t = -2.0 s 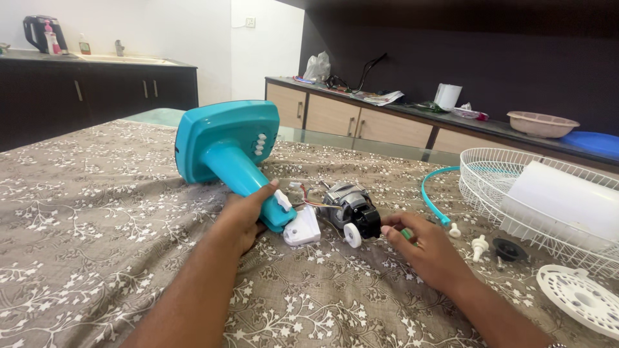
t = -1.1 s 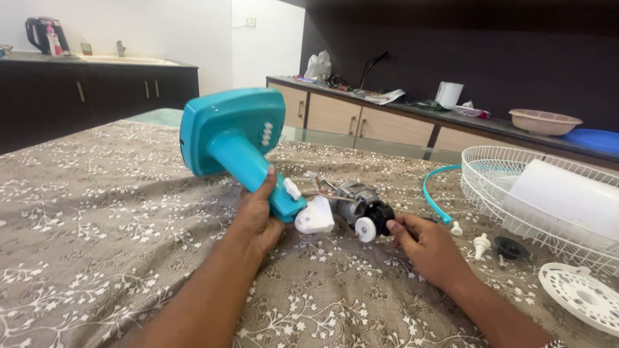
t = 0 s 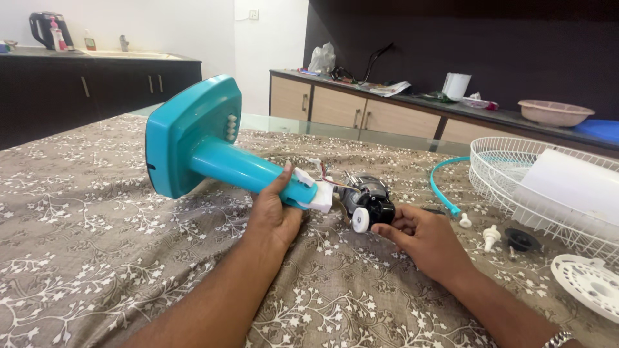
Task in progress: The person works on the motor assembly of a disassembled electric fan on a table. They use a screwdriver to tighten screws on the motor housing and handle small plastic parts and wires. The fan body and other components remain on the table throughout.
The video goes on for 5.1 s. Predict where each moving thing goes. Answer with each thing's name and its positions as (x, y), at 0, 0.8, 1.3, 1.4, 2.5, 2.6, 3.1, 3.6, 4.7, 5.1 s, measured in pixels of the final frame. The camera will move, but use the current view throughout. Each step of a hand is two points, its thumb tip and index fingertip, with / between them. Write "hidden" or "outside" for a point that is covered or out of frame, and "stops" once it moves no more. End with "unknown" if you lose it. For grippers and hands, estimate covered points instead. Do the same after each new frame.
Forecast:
teal fan base with stand: (213, 155) (214, 156) (210, 151) (210, 151) (210, 151) (210, 151) (210, 151) (224, 158) (350, 134) (350, 134)
metal fan motor with black gearbox: (367, 200) (366, 200) (364, 199) (364, 199) (368, 197) (368, 198) (366, 201) (366, 201) (354, 199) (349, 201)
left hand: (289, 168)/(276, 164) (266, 165)/(255, 169) (267, 161)/(222, 143) (285, 160)/(253, 136) (367, 232)/(364, 180) (368, 232)/(364, 179) (322, 176)/(301, 153) (279, 173)/(232, 184) (365, 220)/(322, 188) (341, 221)/(330, 182)
right hand: (377, 229)/(383, 221) (385, 213)/(390, 214) (462, 197)/(460, 198) (460, 205)/(459, 202) (435, 229)/(428, 223) (434, 229)/(428, 223) (429, 220)/(423, 213) (386, 243)/(387, 171) (357, 245)/(364, 177) (344, 243)/(367, 176)

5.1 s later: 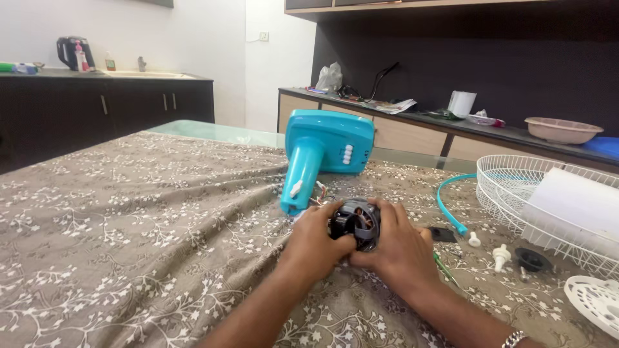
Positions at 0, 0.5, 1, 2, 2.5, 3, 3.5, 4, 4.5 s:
metal fan motor with black gearbox: (356, 223) (342, 222) (342, 225) (344, 225) (345, 233) (345, 233) (345, 233) (345, 233) (341, 226)
white plastic gear shaft: (500, 256) (500, 256) (499, 257) (497, 258) (470, 190) (349, 206) (354, 214) (352, 213) (360, 209)
left hand: (347, 243)/(336, 203) (321, 224)/(327, 202) (325, 208)/(330, 198) (328, 206)/(319, 196) (329, 205)/(318, 191) (336, 200)/(334, 180) (346, 215)/(346, 190) (353, 224)/(356, 197) (353, 245)/(344, 190)
right hand: (351, 265)/(373, 198) (348, 234)/(368, 211) (455, 225)/(452, 218) (494, 255)/(507, 254) (473, 202)/(475, 189) (360, 208)/(356, 206) (374, 212)/(371, 208) (374, 213)/(370, 218) (373, 214)/(377, 215)

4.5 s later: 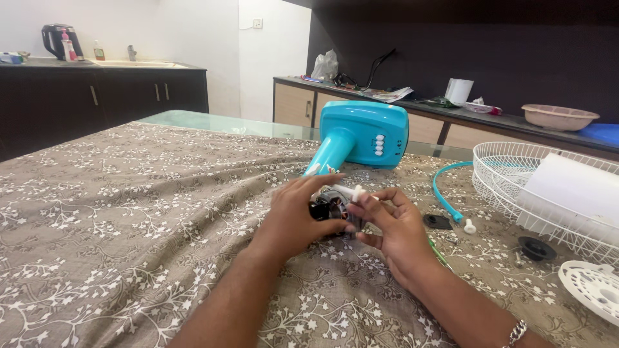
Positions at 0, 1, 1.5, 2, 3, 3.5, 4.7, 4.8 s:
white plastic gear shaft: (354, 193) (348, 207) (342, 211) (339, 213) (336, 212) (364, 189) (349, 214) (345, 214)
left hand: (348, 230)/(339, 175) (333, 240)/(319, 209) (318, 232)/(313, 208) (318, 229)/(316, 208) (318, 230)/(315, 210) (333, 226)/(322, 185) (328, 230)/(314, 181) (326, 229)/(314, 184)
right hand: (368, 199)/(372, 201) (354, 213)/(351, 206) (347, 220)/(350, 214) (343, 224)/(346, 219) (342, 223)/(342, 215) (379, 195)/(375, 192) (358, 218)/(363, 222) (354, 220)/(359, 220)

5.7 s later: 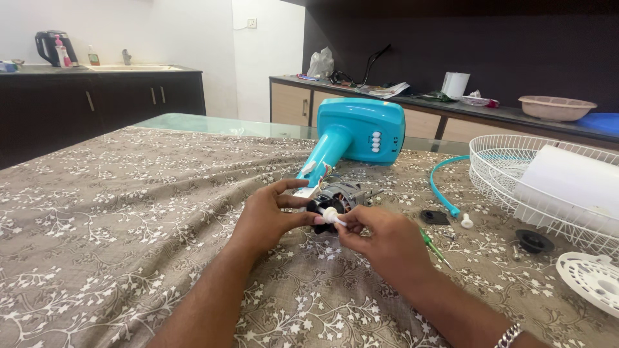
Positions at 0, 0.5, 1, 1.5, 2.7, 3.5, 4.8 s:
white plastic gear shaft: (331, 216) (324, 212) (321, 211) (319, 210) hidden hidden (313, 207)
left hand: (319, 223)/(307, 184) (316, 220)/(307, 188) (313, 231)/(304, 193) (313, 227)/(304, 191) (316, 222)/(309, 193) (302, 198)/(304, 200) (330, 217)/(313, 195)
right hand: (340, 233)/(345, 222) (330, 223)/(336, 215) (324, 214)/(336, 227) (324, 213)/(332, 226) (321, 210)/(337, 223) (319, 212)/(333, 228) (428, 211)/(421, 203)

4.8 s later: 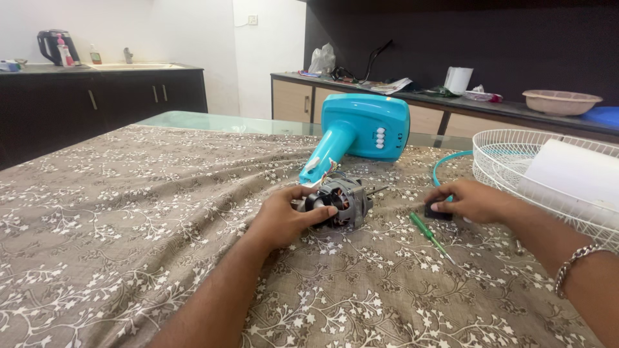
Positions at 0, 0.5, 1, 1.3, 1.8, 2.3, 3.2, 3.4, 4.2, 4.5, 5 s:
metal fan motor with black gearbox: (339, 203) (338, 204) (338, 216) (338, 216) (331, 206) (336, 199) stops
black plastic gearbox cover: (438, 210) (374, 172) (338, 186) (339, 187) (344, 193) (330, 211) (334, 214) (329, 214) (318, 213) stops
left hand: (334, 215)/(316, 193) (335, 216)/(316, 184) (330, 200)/(328, 187) (326, 203)/(328, 191) (335, 226)/(323, 171) (327, 234)/(329, 197) (329, 234)/(322, 211) (327, 224)/(320, 207) (323, 233)/(321, 204) (324, 239)/(321, 202) (329, 232)/(319, 197)
right hand: (433, 208)/(425, 201) (382, 169)/(380, 168) (355, 187)/(345, 179) (351, 192)/(347, 181) (355, 198)/(355, 181) (342, 218)/(336, 200) (348, 208)/(343, 204) (344, 209)/(339, 204) (329, 231)/(329, 210) (332, 225)/(327, 204) (335, 216)/(328, 198)

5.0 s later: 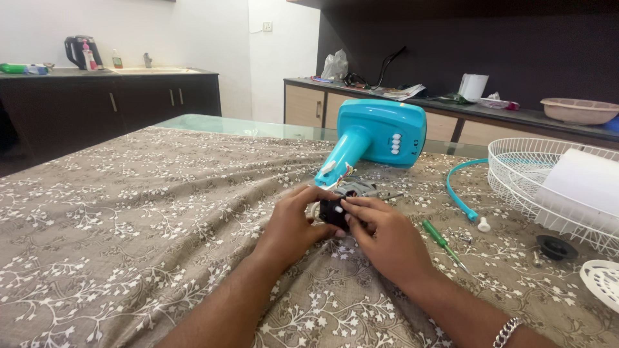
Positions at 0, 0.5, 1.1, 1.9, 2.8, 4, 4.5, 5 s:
small metal screw: hidden hidden (466, 239) (466, 239) (466, 239) (463, 237) (431, 224) (392, 208)
left hand: (341, 235)/(332, 200) (337, 225)/(342, 197) (344, 222)/(345, 197) stops
right hand: (348, 220)/(341, 201) (368, 198)/(363, 184) (452, 226)/(456, 221) (472, 207)/(462, 204) (483, 231)/(486, 210) (462, 234)/(469, 237) (461, 224)/(458, 221) (401, 214)/(395, 213)

